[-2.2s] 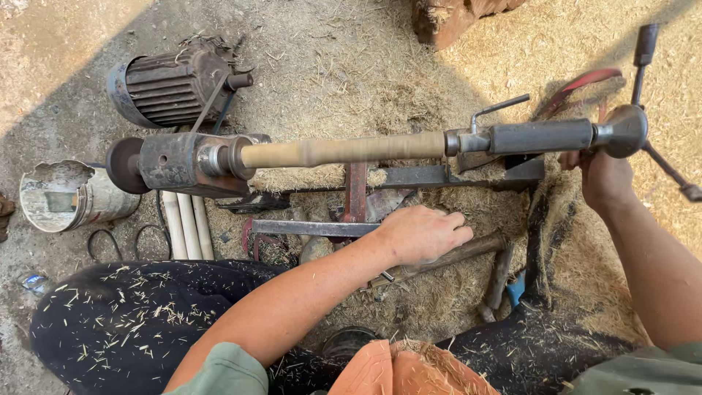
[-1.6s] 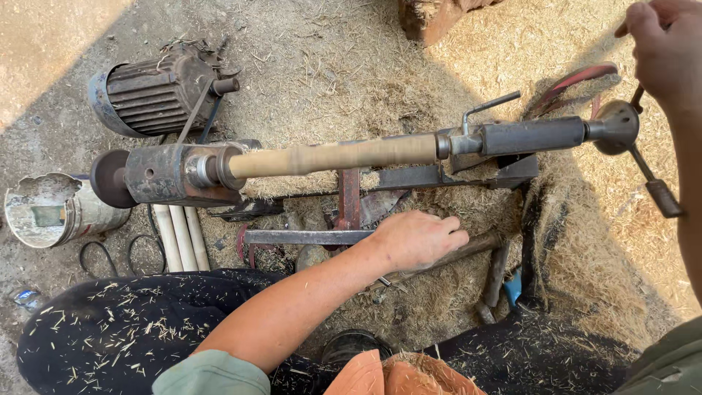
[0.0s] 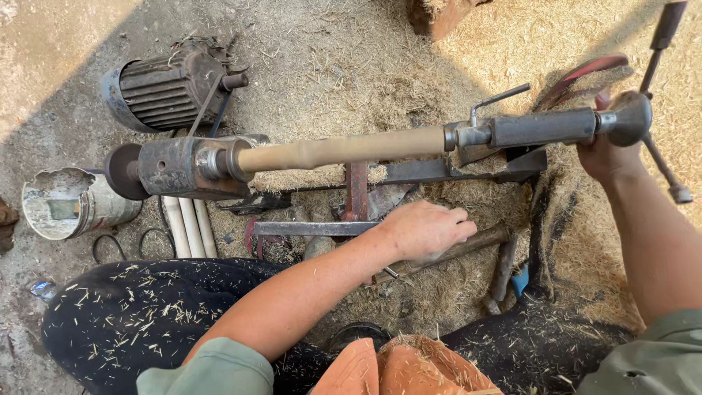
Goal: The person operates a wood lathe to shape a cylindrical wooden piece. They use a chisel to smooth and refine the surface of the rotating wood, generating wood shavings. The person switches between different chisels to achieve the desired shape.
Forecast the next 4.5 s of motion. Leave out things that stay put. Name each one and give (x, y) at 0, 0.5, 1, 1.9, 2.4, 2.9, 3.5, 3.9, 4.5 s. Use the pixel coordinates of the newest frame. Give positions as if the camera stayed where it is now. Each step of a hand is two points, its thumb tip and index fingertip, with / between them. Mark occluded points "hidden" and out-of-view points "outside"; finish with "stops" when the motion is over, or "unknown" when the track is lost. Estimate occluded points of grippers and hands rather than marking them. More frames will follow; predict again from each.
tailstock handwheel with spokes: (629, 118) (646, 124) (664, 129) stops
metal tool rest bar: (349, 228) (354, 233) (362, 230) (355, 244) (374, 245) (380, 255) (335, 280) (366, 222) (374, 177)
left hand: (448, 241)/(459, 233) (460, 244)/(465, 238) (464, 248)/(466, 244) (470, 256)/(471, 250) (471, 264)/(484, 263) (478, 265)/(490, 261) (400, 253)/(401, 242) (362, 244)/(342, 238) (379, 188)/(369, 184)

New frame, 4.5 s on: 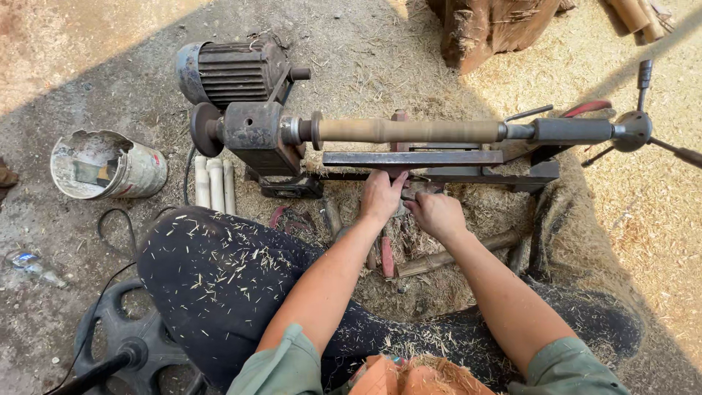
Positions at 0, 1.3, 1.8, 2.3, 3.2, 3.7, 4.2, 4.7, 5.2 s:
thick wooden stick: (452, 256) (452, 256) (452, 256) (500, 261) (511, 261) stops
reddish-brown work glove: (416, 198) (416, 198) (416, 198) (416, 198) (441, 239) (475, 243) stops
round grey metal disc: (347, 239) (347, 239) (347, 239) (347, 239) (347, 239) (347, 239) (368, 246) (374, 247) (370, 256)
left hand: (406, 174)/(393, 174) (403, 185)/(393, 183) (402, 187)/(385, 181) (387, 215)/(370, 204) (386, 230)/(374, 220) (359, 222)/(359, 222) (367, 241)/(358, 238) (378, 249)/(370, 246) (352, 238)/(354, 239)
right hand: (406, 204)/(423, 207) (404, 207)/(410, 210) (400, 236)/(417, 214) (457, 255)/(456, 245) (456, 243)/(444, 230) (415, 238)/(429, 235) (409, 246)/(416, 244) (400, 236)/(405, 236) (380, 262)/(367, 241)

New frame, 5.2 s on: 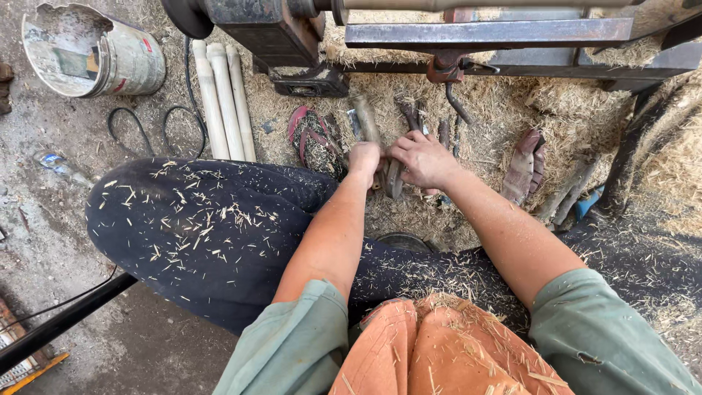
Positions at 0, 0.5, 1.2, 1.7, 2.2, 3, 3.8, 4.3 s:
flat chisel with yellow handle: (365, 148) (372, 157) (350, 141) (366, 143) (439, 138) (546, 111) (545, 106) (508, 109)
round grey metal disc: (396, 173) (400, 178) (382, 181) (382, 181) (382, 181) hidden hidden hidden
chisel with dark brown handle: (443, 134) (443, 134) (442, 132) (443, 132) (452, 155) (480, 168) stops
left hand: (376, 150)/(378, 151) (370, 146)/(370, 147) (357, 130)/(356, 131) (388, 136)/(379, 135) (446, 127)/(450, 129) (553, 70)/(559, 98) (549, 65)/(556, 93) (509, 67)/(519, 95)
right hand: (407, 180)/(393, 154) (407, 178)/(386, 157) (428, 139)/(440, 129) (428, 125)/(440, 125) (439, 175)/(432, 171) (563, 105)/(537, 131) (566, 98)/(538, 124) (528, 100)/(497, 126)

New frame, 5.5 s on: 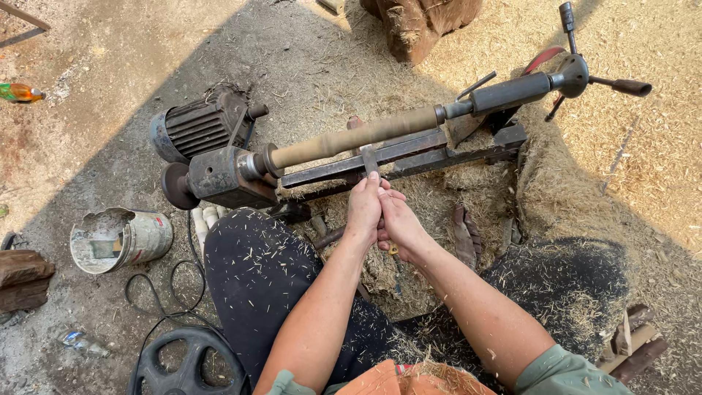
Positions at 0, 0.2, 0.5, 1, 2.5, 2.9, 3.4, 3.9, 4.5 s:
flat chisel with yellow handle: (378, 197) (392, 192) (407, 189) (433, 183) (420, 186) (434, 182) (422, 186) (401, 191) (400, 191)
left hand: (371, 173)/(386, 184) (386, 169)/(400, 182) (402, 165)/(417, 179) (426, 158)/(441, 172) (413, 160)/(428, 174) (428, 157)/(444, 172) (416, 161)/(432, 176) (394, 168)/(410, 181) (394, 168)/(410, 180)
right hand: (381, 190)/(371, 208) (396, 186)/(385, 206) (412, 182)/(401, 200) (437, 174)/(427, 194) (422, 175)/(415, 197) (437, 173)/(430, 191) (425, 177)/(418, 198) (406, 187)/(393, 204) (407, 187)/(395, 205)

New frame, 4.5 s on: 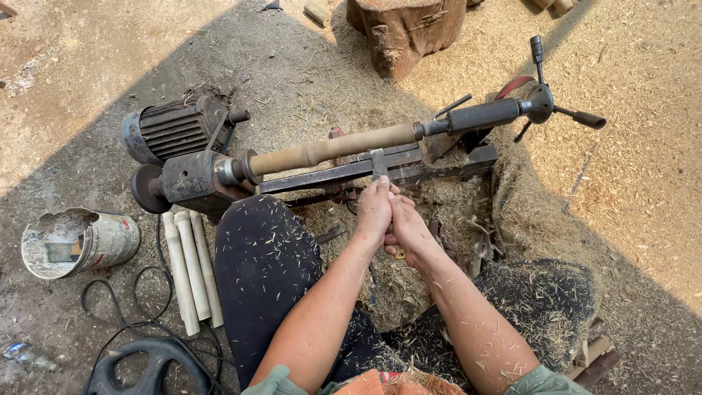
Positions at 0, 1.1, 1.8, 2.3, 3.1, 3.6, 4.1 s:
flat chisel with yellow handle: (386, 200) (419, 192) (420, 193) (403, 197) (415, 196) (420, 191) (425, 190)
left hand: (381, 177)/(396, 190) (414, 169)/(428, 183) (416, 169)/(429, 186) (399, 174)/(412, 188) (410, 171)/(424, 187) (415, 167)/(429, 183) (419, 167)/(433, 182)
right hand: (394, 196)/(380, 213) (424, 185)/(415, 200) (424, 186)/(418, 203) (409, 192)/(398, 211) (422, 189)/(410, 205) (425, 187)/(416, 196) (426, 181)/(423, 197)

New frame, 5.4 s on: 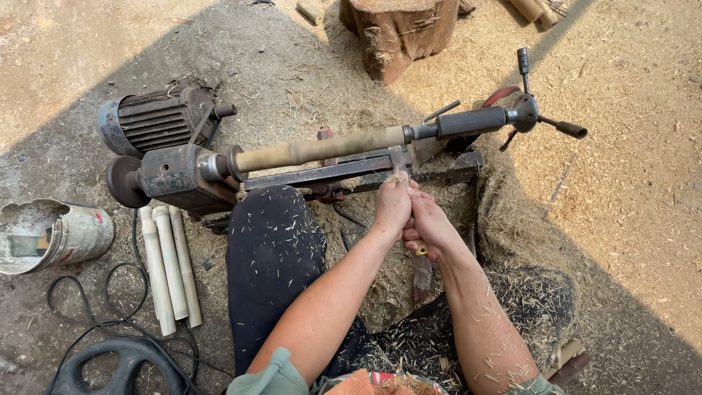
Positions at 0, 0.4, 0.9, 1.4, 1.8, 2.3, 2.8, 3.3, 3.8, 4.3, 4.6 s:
flat chisel with yellow handle: (407, 195) (408, 195) (410, 196) (408, 196) (395, 200) (375, 206) (350, 211) (328, 216) (318, 218) stops
left hand: (401, 171)/(414, 187) (406, 174)/(416, 188) (405, 171)/(419, 187) (402, 171)/(417, 186) (389, 176)/(403, 191) (370, 182)/(386, 195) (345, 186)/(361, 201) (324, 190)/(341, 203) (317, 193)/(334, 207) stops
right hand: (410, 189)/(403, 205) (415, 190)/(408, 208) (412, 187)/(407, 205) (410, 187)/(402, 203) (397, 192)/(390, 210) (381, 202)/(371, 216) (353, 207)/(343, 219) (326, 210)/(319, 226) (315, 213)/(307, 227) stops

